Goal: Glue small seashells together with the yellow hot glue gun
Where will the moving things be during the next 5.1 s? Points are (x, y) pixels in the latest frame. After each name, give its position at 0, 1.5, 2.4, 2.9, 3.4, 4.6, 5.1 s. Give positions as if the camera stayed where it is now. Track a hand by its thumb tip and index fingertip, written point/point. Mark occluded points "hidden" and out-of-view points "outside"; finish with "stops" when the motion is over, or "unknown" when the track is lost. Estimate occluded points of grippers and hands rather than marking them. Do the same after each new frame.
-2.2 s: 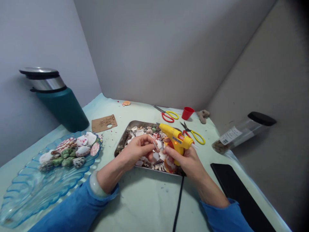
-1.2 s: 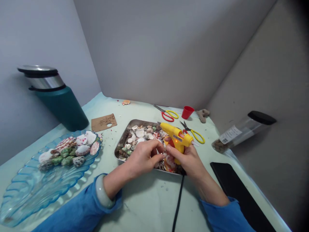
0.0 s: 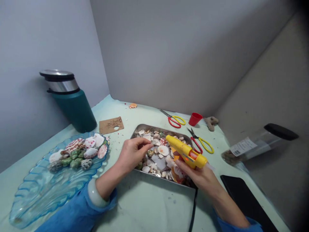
yellow hot glue gun: (186, 152) (178, 156) (177, 157) (177, 157) (177, 157) (176, 158) (179, 156)
right hand: (176, 161)/(175, 165) (174, 164)/(177, 170) (174, 165)/(176, 168) (174, 165)/(175, 169) (174, 165)/(175, 169) (174, 166)/(174, 170) (175, 164)/(179, 170)

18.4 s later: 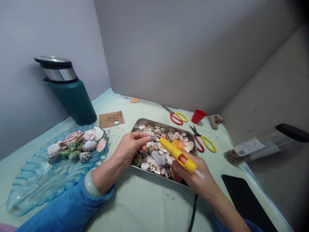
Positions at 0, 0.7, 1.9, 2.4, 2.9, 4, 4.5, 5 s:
right hand: (175, 163)/(176, 168) (175, 163)/(176, 169) (174, 164)/(174, 168) (174, 163)/(173, 167) (174, 164)/(170, 163) (174, 165)/(171, 164) (175, 165)/(172, 164) (174, 165)/(174, 167)

